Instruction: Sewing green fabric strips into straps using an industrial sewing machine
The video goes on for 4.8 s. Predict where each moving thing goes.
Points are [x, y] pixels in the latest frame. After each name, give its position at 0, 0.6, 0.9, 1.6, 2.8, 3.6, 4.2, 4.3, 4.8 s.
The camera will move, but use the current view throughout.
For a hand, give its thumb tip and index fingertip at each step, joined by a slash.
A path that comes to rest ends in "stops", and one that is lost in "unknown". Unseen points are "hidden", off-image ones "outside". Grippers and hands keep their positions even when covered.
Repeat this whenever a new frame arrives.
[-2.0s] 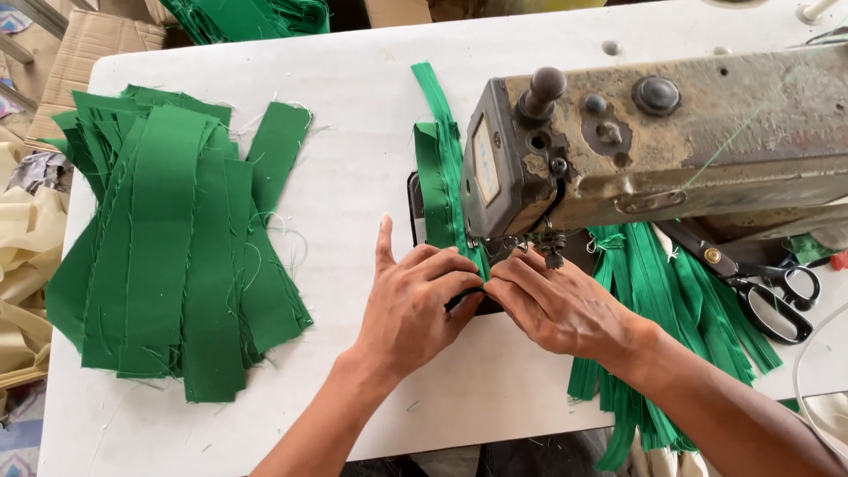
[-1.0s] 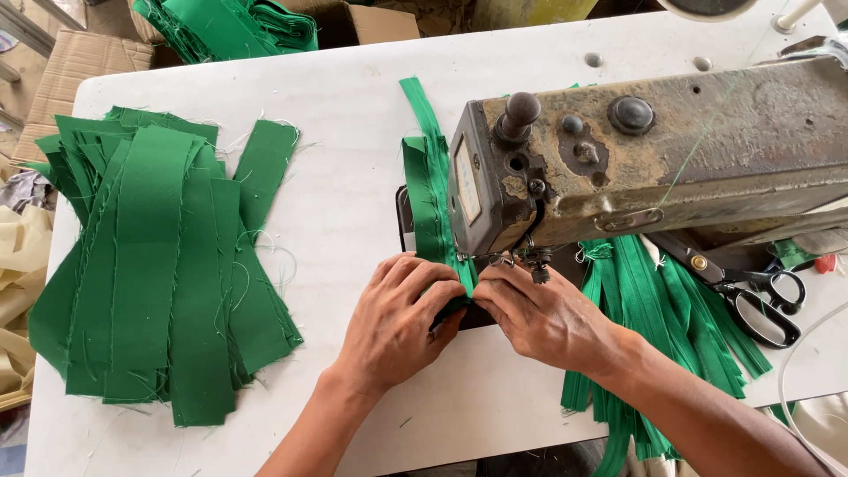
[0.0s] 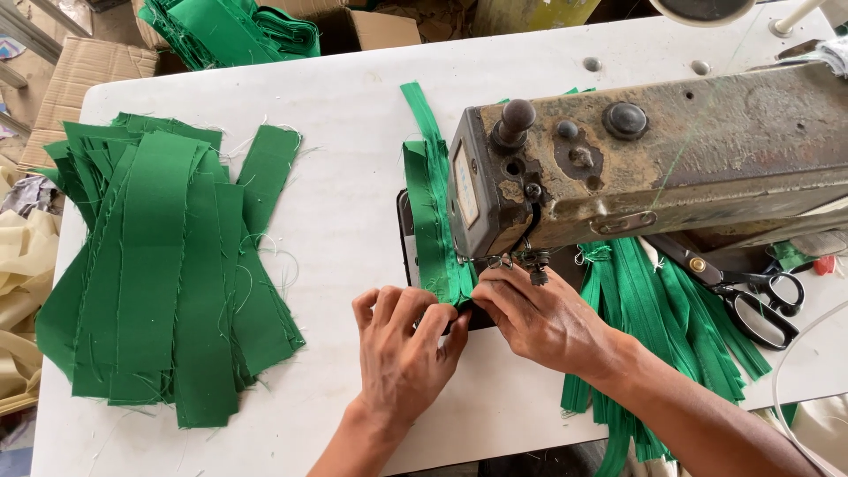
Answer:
left hand: [464, 307]/[445, 323] [458, 299]/[453, 297] [464, 290]/[463, 295] [461, 297]/[455, 306] [442, 345]/[461, 312] [444, 323]/[457, 311] [446, 347]/[467, 310] [442, 352]/[467, 307] [438, 353]/[464, 310]
right hand: [485, 302]/[479, 294] [480, 300]/[480, 299] [481, 298]/[484, 300] [478, 305]/[480, 301] [495, 369]/[478, 308] [493, 310]/[484, 302] [492, 340]/[478, 300] [491, 350]/[475, 302] [490, 358]/[479, 304]

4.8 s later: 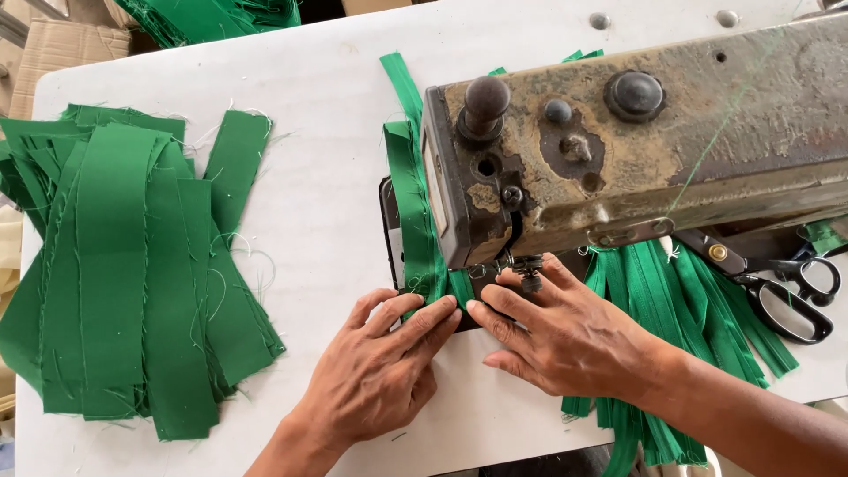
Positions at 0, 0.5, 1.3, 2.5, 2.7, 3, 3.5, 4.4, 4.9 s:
green fabric strip with zipper: [416, 199] [415, 200] [415, 198] [415, 205] [414, 206] [413, 208] [414, 202] [405, 160] [400, 144]
left hand: [428, 358]/[455, 311] [437, 357]/[458, 310] [442, 330]/[458, 298] [438, 325]/[460, 310] [435, 324]/[459, 313] [441, 327]/[456, 317] [441, 347]/[457, 323] [423, 307]/[445, 270] [423, 311]/[441, 258]
right hand: [485, 361]/[472, 303] [492, 370]/[468, 304] [495, 352]/[471, 301] [478, 294]/[484, 310] [480, 292]/[480, 306] [469, 325]/[488, 324] [512, 325]/[473, 317] [482, 312]/[463, 266] [475, 323]/[459, 248]

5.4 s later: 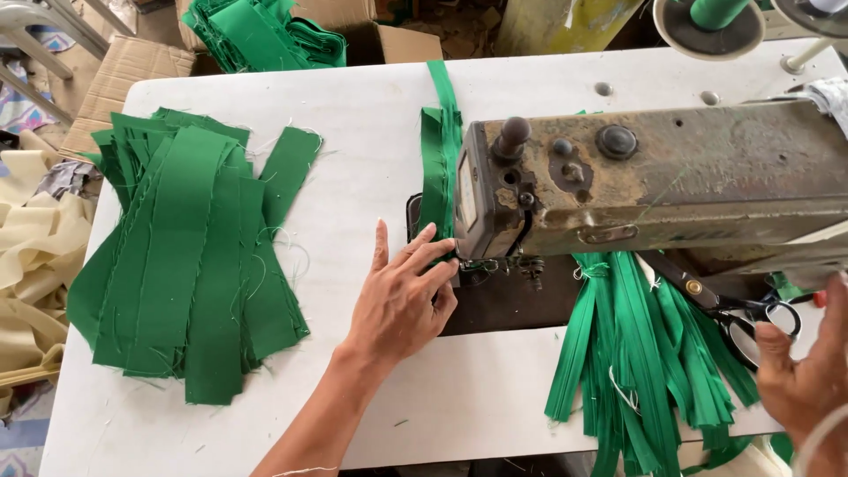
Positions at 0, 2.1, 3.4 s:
green fabric strip with zipper: [441, 166] [382, 426] outside
left hand: [441, 281]/[455, 274] [411, 425]/[388, 461] [401, 452]/[454, 413]
right hand: [766, 328]/[837, 278] outside/[788, 433] outside/[454, 462]

